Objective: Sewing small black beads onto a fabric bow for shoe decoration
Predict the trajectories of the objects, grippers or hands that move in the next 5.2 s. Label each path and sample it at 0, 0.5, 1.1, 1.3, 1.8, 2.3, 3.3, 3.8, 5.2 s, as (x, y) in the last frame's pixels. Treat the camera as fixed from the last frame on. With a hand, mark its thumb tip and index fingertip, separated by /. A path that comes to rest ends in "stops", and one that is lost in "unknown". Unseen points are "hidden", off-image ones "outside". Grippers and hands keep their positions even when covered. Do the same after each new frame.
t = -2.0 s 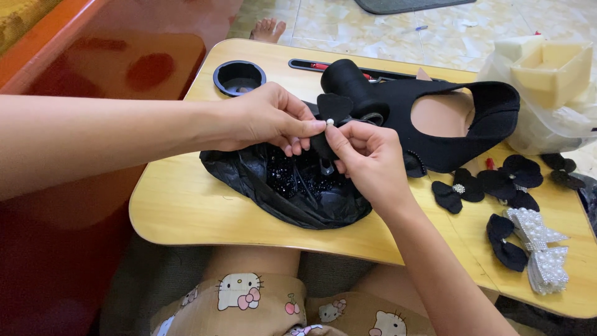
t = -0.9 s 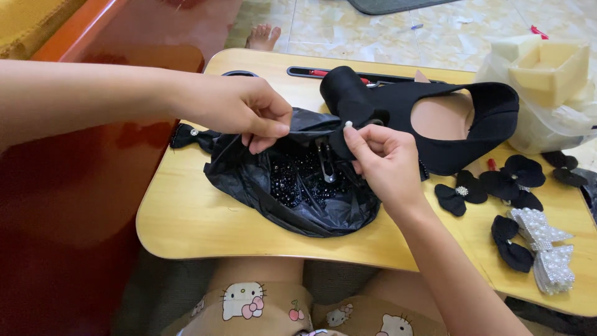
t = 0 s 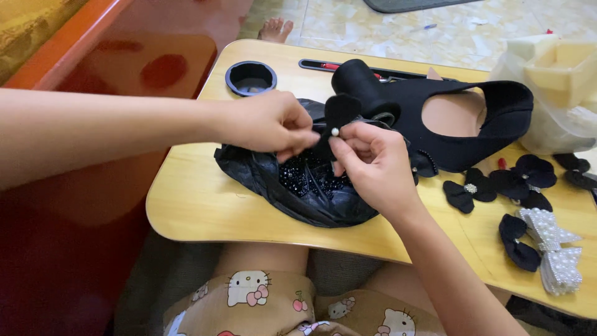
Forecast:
black fabric bow with white pearl: (336, 129) (325, 133) (312, 124) (322, 126) (348, 138) (359, 137) (339, 138) (375, 119) (356, 136)
left hand: (310, 142)/(288, 156) (320, 148)/(310, 149) (306, 137)/(299, 142) (313, 141)/(306, 145) (319, 151)/(315, 156) (276, 148)/(273, 154) (326, 131)/(329, 120) (305, 142)/(301, 151) (326, 144)/(323, 145)
right hand: (334, 141)/(329, 144) (327, 147)/(323, 163) (410, 89)/(402, 108) (364, 135)/(366, 97) (347, 125)/(350, 131) (347, 132)/(357, 128) (344, 123)/(349, 128) (388, 101)/(385, 110) (341, 135)/(348, 134)

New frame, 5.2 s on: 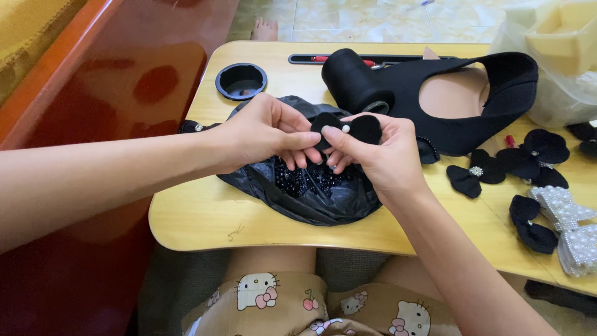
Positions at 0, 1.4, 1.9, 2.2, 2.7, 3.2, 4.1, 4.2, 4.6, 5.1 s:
black fabric bow with white pearl: (346, 130) (354, 125) (360, 119) (347, 132) (346, 134) (332, 128) (318, 130) stops
left hand: (315, 142)/(313, 143) (318, 125)/(312, 129) (296, 104)/(296, 128) (314, 116)/(322, 113) (303, 102)/(303, 117) (307, 119)/(310, 128) (308, 120)/(312, 129) (307, 118)/(312, 127) stops
right hand: (329, 131)/(338, 129) (335, 123)/(342, 124) (347, 116)/(352, 116) (333, 133)/(339, 128) (333, 137)/(337, 133) (355, 112)/(347, 124) (403, 85)/(391, 103) (401, 84)/(389, 109) (338, 137)/(343, 148) (358, 123)/(354, 138)

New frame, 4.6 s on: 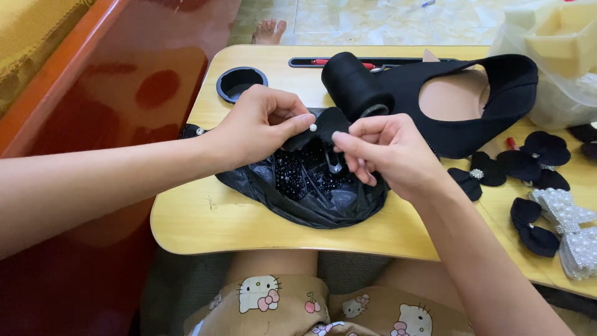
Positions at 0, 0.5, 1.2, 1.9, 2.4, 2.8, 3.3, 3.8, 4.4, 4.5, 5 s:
black fabric bow with white pearl: (316, 129) (318, 127) (317, 131) (436, 102) (531, 149) (523, 168) stops
black fabric bow with small rhinestone: hidden hidden hidden hidden hidden (301, 124) (291, 124) (308, 140) (307, 137) (308, 135) (335, 119)
metal thread snips: (332, 159) (332, 159) (332, 159) (332, 159) (332, 159) (320, 157) (322, 173) (324, 185) stops
black plastic bag of beads: (304, 174) (304, 174) (304, 174) (304, 174) (316, 165) (301, 165) (299, 169) (294, 178) stops
left hand: (306, 115)/(309, 124) (306, 117)/(309, 125) (307, 121)/(310, 129) (309, 132)/(304, 143) (279, 124)/(315, 106) (268, 119)/(294, 110) (275, 138)/(288, 110) (299, 151)/(297, 138) (299, 152)/(301, 132) (303, 154)/(306, 127) (295, 132)/(294, 138)
right hand: (338, 139)/(343, 149) (358, 124)/(354, 139) (365, 129)/(358, 135) (443, 99)/(436, 109) (550, 142)/outside (335, 151)/(327, 136) (306, 122)/(301, 123) (308, 131)/(310, 123) (311, 145)/(314, 136) (315, 137)/(316, 130) (345, 115)/(346, 120)

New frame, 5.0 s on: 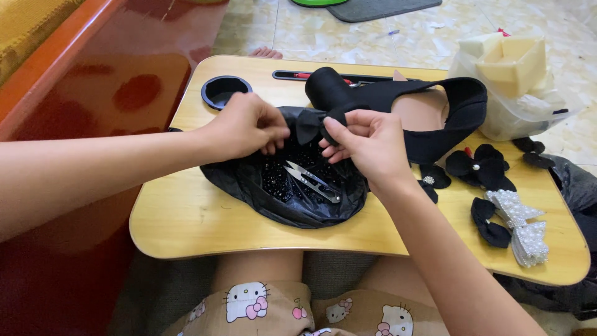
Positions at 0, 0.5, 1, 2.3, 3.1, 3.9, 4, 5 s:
black fabric bow with small rhinestone: (320, 125) (308, 135) (307, 150) (286, 153) (284, 151) (284, 159) (283, 158) (293, 155)
left hand: (284, 136)/(283, 142) (281, 136)/(288, 136) (286, 132)/(289, 146) (283, 140)/(283, 146) (286, 136)/(292, 142) (286, 145)/(289, 152) (286, 145)/(288, 151) (289, 142)/(293, 149)
right hand: (330, 121)/(330, 126) (291, 130)/(305, 102) (312, 139)/(309, 139) (323, 117)/(323, 129) (303, 146)/(300, 147) (298, 147)/(305, 151) (303, 142)/(309, 147) (304, 144)/(309, 144)

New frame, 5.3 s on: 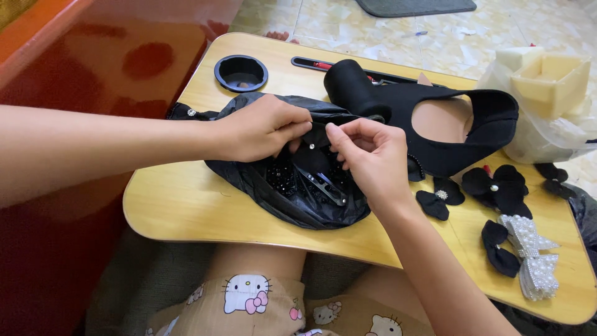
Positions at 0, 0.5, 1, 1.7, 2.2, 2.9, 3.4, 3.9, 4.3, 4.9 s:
black fabric bow with small rhinestone: (312, 147) (313, 150) (320, 151) (306, 152) (316, 151) (305, 157) (305, 157) (321, 145) (313, 144) (320, 149)
left hand: (303, 129)/(297, 146) (307, 129)/(299, 145) (286, 124)/(270, 137) (300, 124)/(298, 134) (285, 121)/(275, 127) (283, 141)/(293, 128) (285, 153)/(296, 140) (314, 124)/(315, 136) (310, 123)/(310, 134) (320, 127)/(320, 130)
right hand: (331, 129)/(332, 136) (322, 141)/(326, 138) (328, 140)/(330, 136) (318, 139)/(317, 135) (324, 141)/(326, 133) (307, 146)/(313, 138) (305, 148)/(312, 140) (337, 123)/(334, 127) (385, 91)/(392, 95) (324, 140)/(327, 109)

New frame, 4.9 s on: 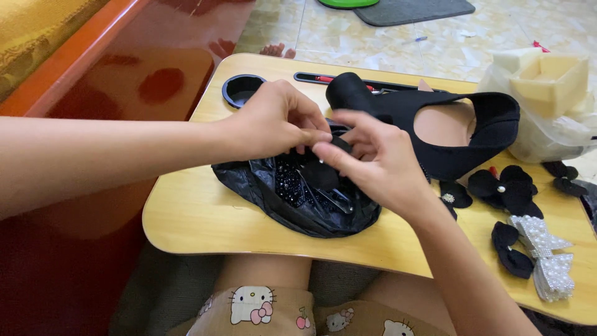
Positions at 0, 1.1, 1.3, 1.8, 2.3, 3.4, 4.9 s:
black fabric bow with small rhinestone: (323, 162) (341, 152) (344, 149) (333, 158) (327, 154) (320, 165) (312, 162)
left hand: (322, 141)/(322, 145) (310, 125)/(300, 134) (307, 126)/(285, 142) (292, 126)/(258, 133) (289, 131)/(278, 133) (258, 157)/(244, 159) (316, 146)/(311, 158)
right hand: (326, 154)/(328, 124) (345, 139)/(342, 136) (347, 136)/(346, 133) (335, 147)/(332, 147) (332, 142)/(331, 145) (325, 153)/(323, 152) (323, 145)/(319, 140)

